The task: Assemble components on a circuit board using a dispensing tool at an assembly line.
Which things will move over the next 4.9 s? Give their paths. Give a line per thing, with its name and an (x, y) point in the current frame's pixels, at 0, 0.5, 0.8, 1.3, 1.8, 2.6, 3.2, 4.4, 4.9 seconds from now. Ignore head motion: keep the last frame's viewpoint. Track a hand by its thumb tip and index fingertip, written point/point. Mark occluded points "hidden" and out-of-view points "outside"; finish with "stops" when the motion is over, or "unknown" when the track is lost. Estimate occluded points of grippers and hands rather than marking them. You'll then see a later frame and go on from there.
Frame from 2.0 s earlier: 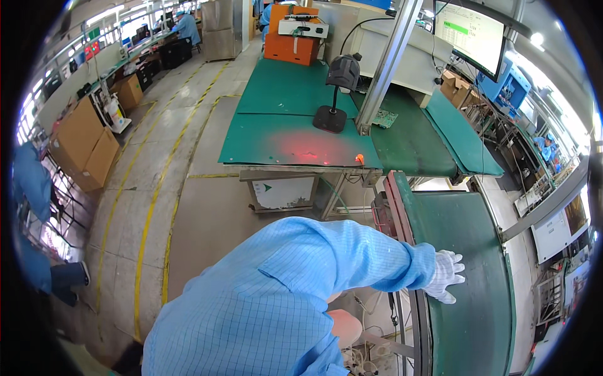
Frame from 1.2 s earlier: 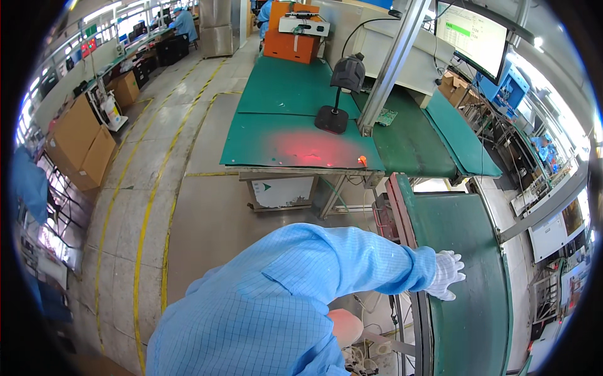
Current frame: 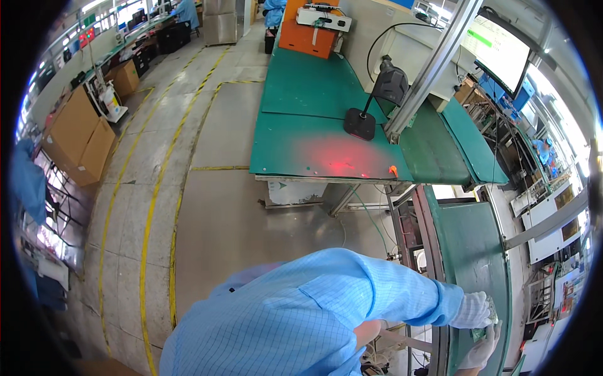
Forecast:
beige circuit board with green underside: (484, 320) (472, 260) (445, 250) (413, 224) (382, 159) (372, 131) (415, 247) (415, 339) (411, 343)
glue dispenser with blue nozzle: hidden hidden hidden outside outside outside (494, 370) (490, 356) (487, 359)
left hand: (477, 324)/(481, 319) (460, 270)/(470, 265) (440, 236)/(449, 241) (401, 223)/(411, 217) (374, 158)/(384, 155) (362, 125)/(371, 124) (412, 235)/(423, 239) (409, 343)/(425, 330) (405, 345)/(421, 334)
right hand: (496, 327)/(500, 319) (492, 355)/(492, 350) outside unknown

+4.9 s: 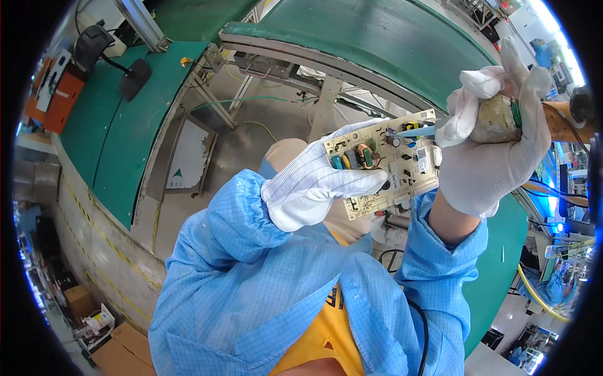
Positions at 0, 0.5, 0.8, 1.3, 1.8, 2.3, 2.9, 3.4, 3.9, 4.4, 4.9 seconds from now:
beige circuit board with green underside: (384, 164) (375, 160) (382, 171) (373, 168) (368, 169) (367, 169) (358, 152) (358, 154) (274, 51) outside (179, 6)
glue dispenser with blue nozzle: (514, 119) (518, 118) (515, 119) (518, 122) (516, 122) (518, 123) (518, 131) (519, 132) (531, 148) hidden hidden
left hand: (379, 178)/(386, 139) (367, 162)/(376, 140) (370, 168)/(378, 148) (358, 163)/(369, 143) (344, 194)/(363, 153) (341, 178)/(350, 145) (325, 146)/(339, 131) (323, 147)/(339, 132) (276, 65)/(286, 50) outside outside
right hand: (532, 97)/(499, 43) (550, 118)/(506, 56) (518, 109)/(503, 66) (556, 114)/(510, 55) (549, 118)/(508, 73) (555, 126)/(509, 67) (551, 136)/(515, 73) (547, 132)/(514, 81) (560, 166)/(545, 116) (525, 148)/(510, 125) (495, 112)/(482, 115)

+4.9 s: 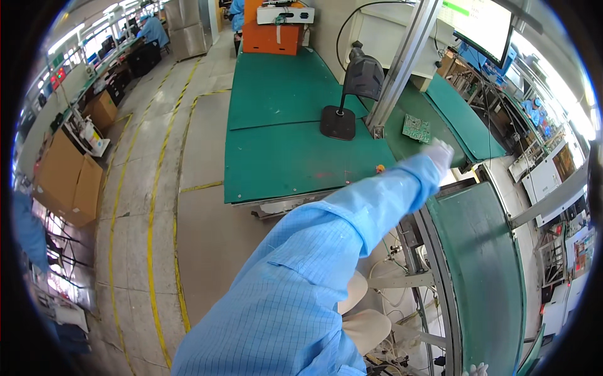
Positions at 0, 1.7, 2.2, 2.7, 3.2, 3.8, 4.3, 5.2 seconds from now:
beige circuit board with green underside: hidden hidden hidden hidden (502, 316) (476, 250) (397, 189) (342, 140)
left hand: (443, 161)/(448, 152) (474, 300)/(481, 280) (475, 301)/(476, 285) (476, 304)/(482, 286) (486, 318)/(498, 309) (472, 251)/(474, 251) (387, 195)/(395, 190) (332, 137)/(340, 137)
right hand: (489, 364)/(480, 362) outside outside (498, 373)/(505, 368) (499, 320)/(521, 305) unknown

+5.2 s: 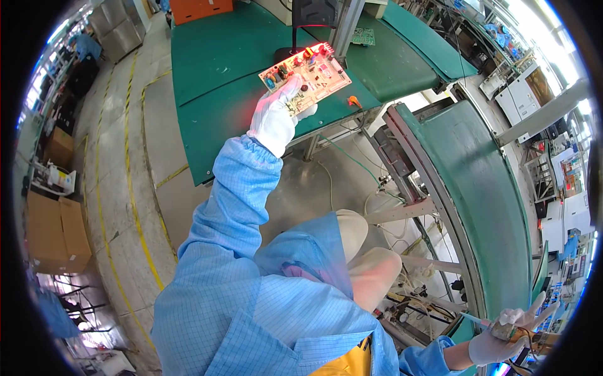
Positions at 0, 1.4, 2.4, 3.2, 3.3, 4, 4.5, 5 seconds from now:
beige circuit board with green underside: (305, 79) (454, 256) (438, 283) (433, 275) (433, 274) (435, 282) (437, 277) (440, 279)
glue dispenser with blue nozzle: (516, 335) (524, 290) (520, 295) stops
left hand: (294, 78)/(303, 77) (449, 261)/(450, 255) (406, 294)/(434, 292) (401, 285)/(436, 283) (401, 283)/(436, 282) (396, 288)/(440, 280) (401, 286)/(448, 278) (408, 303)/(446, 278)
right hand: (523, 336)/(543, 303) (545, 284)/(552, 256) (537, 290)/(547, 255) (538, 302)/(547, 265) (538, 302)/(547, 266) (537, 300)/(542, 274) (535, 304)/(536, 278) (536, 303)/(540, 274)

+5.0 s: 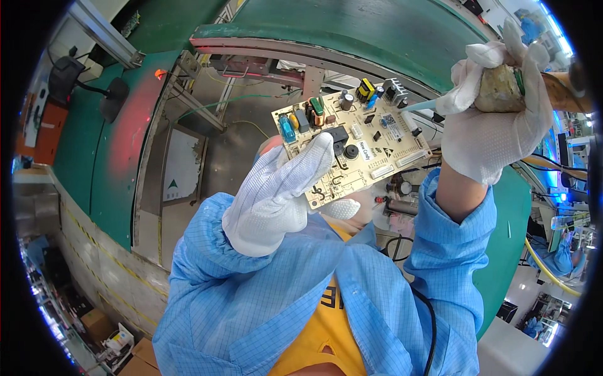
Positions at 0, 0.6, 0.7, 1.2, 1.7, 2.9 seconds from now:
beige circuit board with green underside: (352, 145) (337, 132) (337, 130) (337, 132) (336, 133) (162, 20)
glue dispenser with blue nozzle: (514, 89) (520, 104) (520, 104) (520, 103) (518, 102) (551, 217)
left hand: (339, 202)/(338, 145) (336, 194)/(324, 128) (337, 196)/(323, 129) (330, 196)/(317, 135) (328, 192)/(320, 136) (151, 35)/(137, 29)
right hand: (540, 82)/(505, 32) (555, 107)/(520, 48) (547, 102)/(516, 48) (546, 98)/(522, 51) (552, 103)/(518, 47) (434, 77)/(443, 70)

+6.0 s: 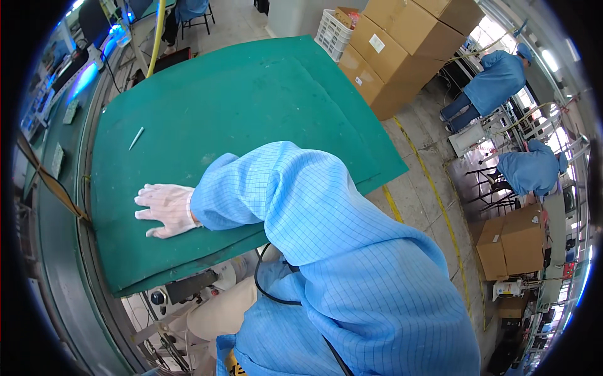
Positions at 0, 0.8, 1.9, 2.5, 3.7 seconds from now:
left hand: (98, 348)/(85, 342) (76, 306)/(67, 299) (82, 327)/(73, 323) (106, 328)/(93, 324) (92, 322)/(76, 313)
right hand: (153, 237)/(140, 215) (162, 206)/(157, 180) (264, 233)/(238, 197) (266, 237)/(239, 203) (266, 229)/(238, 198)

